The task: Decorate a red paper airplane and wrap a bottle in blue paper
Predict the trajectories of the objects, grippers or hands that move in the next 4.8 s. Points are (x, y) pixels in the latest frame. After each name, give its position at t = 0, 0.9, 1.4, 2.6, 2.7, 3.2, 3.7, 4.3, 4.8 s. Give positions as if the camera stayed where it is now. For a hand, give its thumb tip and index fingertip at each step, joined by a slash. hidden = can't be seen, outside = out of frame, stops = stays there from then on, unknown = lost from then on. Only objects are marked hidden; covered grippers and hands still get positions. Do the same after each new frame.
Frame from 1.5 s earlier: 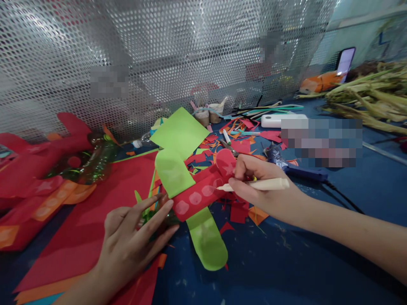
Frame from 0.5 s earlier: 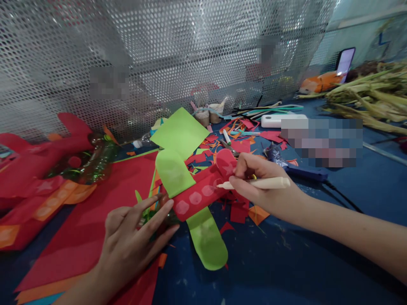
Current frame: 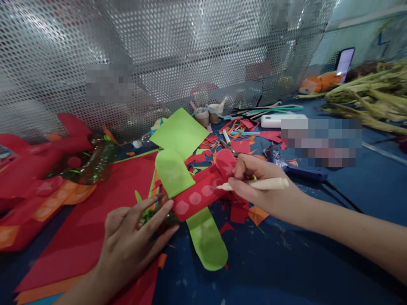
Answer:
right hand: (230, 182)/(246, 184) (230, 186)/(245, 185) (232, 184)/(246, 185) (230, 179)/(247, 181) (230, 180)/(247, 182) (230, 176)/(247, 179) (233, 175)/(249, 178) (234, 172)/(250, 177) (236, 174)/(252, 178)

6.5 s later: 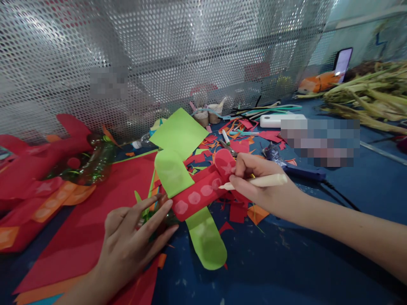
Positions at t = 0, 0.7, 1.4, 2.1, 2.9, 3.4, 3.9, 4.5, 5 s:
white marker pen: (255, 182) (259, 180) (257, 180) (256, 180) (258, 177) (258, 179) (256, 179) (273, 139) (251, 156)
left hand: (169, 223)/(172, 200) (170, 223)/(173, 200) (169, 222)/(171, 199) (168, 222)/(172, 201) (168, 223)/(171, 201) (170, 224)/(173, 200) (169, 224)/(171, 200) (166, 217)/(168, 192) (168, 215)/(147, 183)
right hand: (231, 181)/(247, 183) (236, 177)/(250, 181) (232, 177)/(248, 180) (230, 175)/(249, 178) (233, 174)/(248, 178) (234, 177)/(249, 180) (232, 175)/(249, 178) (253, 124)/(262, 134) (230, 149)/(237, 157)

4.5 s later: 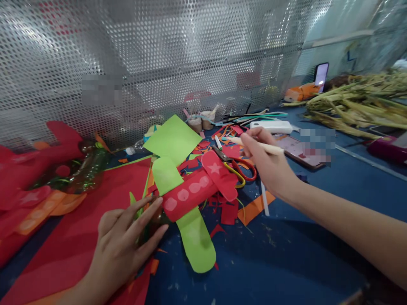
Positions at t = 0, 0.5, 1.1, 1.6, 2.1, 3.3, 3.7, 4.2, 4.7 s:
red toy airplane with green wings: (184, 197) (182, 197) (177, 197) (177, 200) (175, 200) (157, 178) (138, 146) (83, 149) (113, 149)
white marker pen: (258, 146) (240, 161) (236, 166) (241, 164) (248, 161) (239, 165) (240, 172) (239, 174) (235, 176)
left hand: (159, 223)/(162, 197) (161, 221)/(140, 190) (159, 215)/(147, 192) (161, 217)/(151, 194) (157, 215)/(151, 193) (139, 200)/(136, 177) (118, 166)/(110, 150) (70, 166)/(56, 160) (107, 156)/(97, 151)
right hand: (240, 132)/(249, 141) (220, 155)/(228, 162) (216, 170)/(224, 165) (218, 164)/(226, 161) (225, 151)/(226, 161) (224, 154)/(228, 161) (222, 165)/(224, 170) (222, 170)/(223, 175) (219, 172)/(220, 177)

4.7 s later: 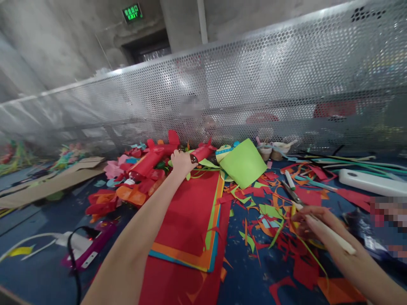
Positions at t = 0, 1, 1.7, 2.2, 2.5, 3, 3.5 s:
white marker pen: (324, 228) (310, 266) (303, 253) (298, 211) (295, 194) stops
left hand: (196, 158)/(191, 153) (256, 206)/(271, 222) (267, 220)/(270, 212) (189, 241)/(199, 201) (194, 250)/(204, 206) (198, 264)/(207, 221) (198, 264)/(208, 222)
right hand: (304, 214)/(298, 217) (309, 266)/(312, 271) (293, 246)/(291, 250) unknown

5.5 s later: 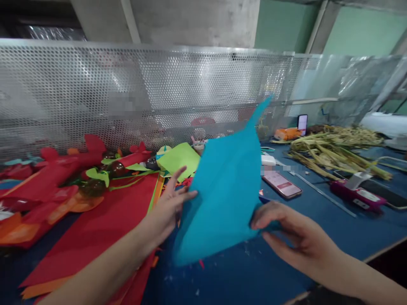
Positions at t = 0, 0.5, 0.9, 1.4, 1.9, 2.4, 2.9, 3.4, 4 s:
blue paper sheet: (223, 195) (204, 221) (211, 221) (217, 215) (217, 214) (215, 214) (216, 213) stops
left hand: (198, 190)/(186, 167) (180, 207)/(177, 199) (199, 300)/(205, 263) (190, 255)/(189, 246) (186, 245)/(184, 233) (187, 246)/(186, 237) (188, 246)/(187, 239) (188, 244)/(186, 246) (186, 246)/(190, 247)
right hand: (265, 231)/(257, 231) (254, 257)/(231, 244) (248, 251)/(244, 257) (250, 242)/(259, 250) (253, 238)/(261, 240) (255, 235)/(262, 244) (256, 236)/(261, 248) (257, 243)/(262, 250) (257, 239)/(261, 249)

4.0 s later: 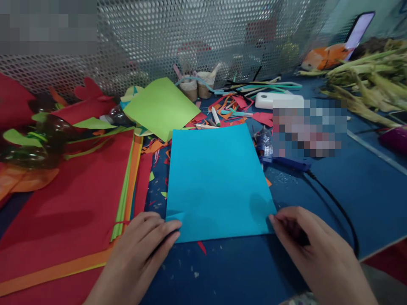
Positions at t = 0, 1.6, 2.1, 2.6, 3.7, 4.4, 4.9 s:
blue paper sheet: (218, 180) (213, 180) (212, 181) (213, 182) (215, 184) (214, 185) (210, 197)
right hand: (274, 216)/(276, 226) (215, 260)/(211, 239) (259, 251)/(241, 234) (332, 256)/(302, 236) (262, 260)/(238, 240) (258, 221)/(257, 187) (259, 216)/(243, 189)

